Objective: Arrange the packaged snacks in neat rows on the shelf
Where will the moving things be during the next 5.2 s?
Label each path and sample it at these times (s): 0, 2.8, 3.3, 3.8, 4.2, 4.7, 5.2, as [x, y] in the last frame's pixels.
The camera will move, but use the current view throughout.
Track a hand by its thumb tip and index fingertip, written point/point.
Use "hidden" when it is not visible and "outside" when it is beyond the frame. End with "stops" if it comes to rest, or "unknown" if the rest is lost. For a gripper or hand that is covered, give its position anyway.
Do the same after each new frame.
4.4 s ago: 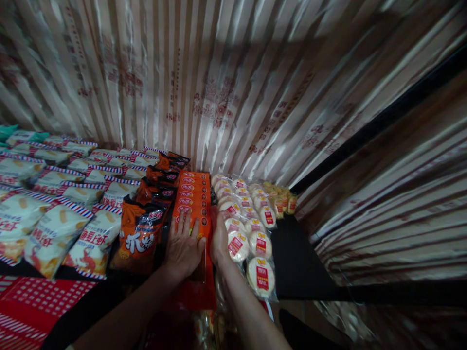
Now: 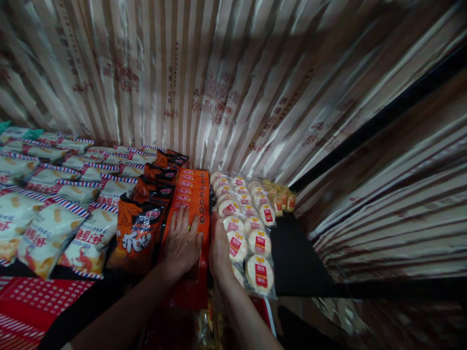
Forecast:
left hand: [200, 232]/[198, 216] [203, 229]/[199, 215] [202, 230]/[199, 214] [201, 230]/[199, 214] [198, 225]/[198, 214] [193, 222]/[197, 212] [197, 220]/[197, 211]

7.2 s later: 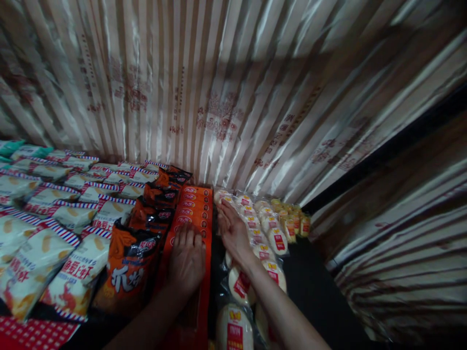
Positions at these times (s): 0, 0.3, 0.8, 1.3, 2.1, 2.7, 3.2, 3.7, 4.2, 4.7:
round white rice cracker packet: [242, 284] [242, 284] [250, 291] [246, 289] [244, 285] [243, 283] [242, 281] [228, 279] stops
left hand: [201, 243]/[200, 234] [204, 254]/[208, 241] [265, 330]/[260, 294] [268, 349]/[262, 309] [269, 346]/[269, 297] [264, 335]/[262, 295] [261, 331]/[265, 295] [251, 329]/[253, 290] [254, 331]/[257, 285] [247, 308]/[248, 275]
right hand: [220, 215]/[215, 205] [259, 240]/[253, 228] [288, 286]/[280, 270] [269, 269]/[261, 252] [243, 240]/[244, 224] [244, 242]/[245, 223] [243, 243]/[243, 223] [234, 240]/[237, 221] [234, 234]/[234, 217] [248, 241]/[244, 226]

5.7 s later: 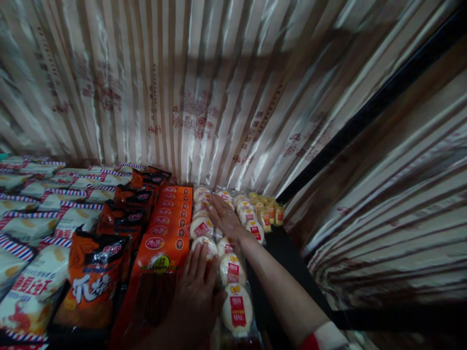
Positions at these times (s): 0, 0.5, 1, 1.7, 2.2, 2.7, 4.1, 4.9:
round white rice cracker packet: hidden hidden hidden hidden hidden [209, 337] [199, 349] [199, 349]
left hand: [225, 290]/[219, 257] [224, 290]/[218, 259] [224, 290]/[220, 260] [223, 288]/[220, 259] [224, 288]/[220, 259] [222, 290]/[220, 260] outside outside
right hand: [209, 208]/[210, 197] [211, 204]/[211, 197] [223, 209]/[224, 201] [221, 203]/[221, 197] [221, 200]/[221, 195] [230, 221]/[230, 209] unknown

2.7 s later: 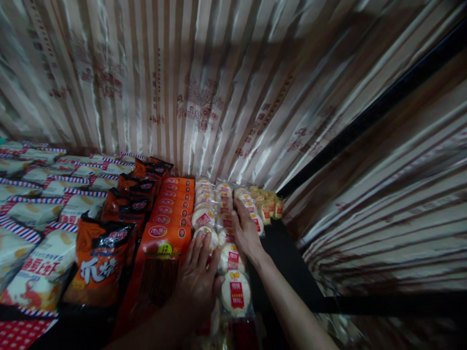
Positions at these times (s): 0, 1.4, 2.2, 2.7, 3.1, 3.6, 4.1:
round white rice cracker packet: [210, 316] [201, 326] [201, 326] [203, 321] [201, 307] [202, 297] [204, 289]
left hand: [223, 275]/[221, 248] outside outside outside/[202, 334] [194, 342]/[202, 312] [201, 321]/[203, 297] [202, 313]/[206, 290]

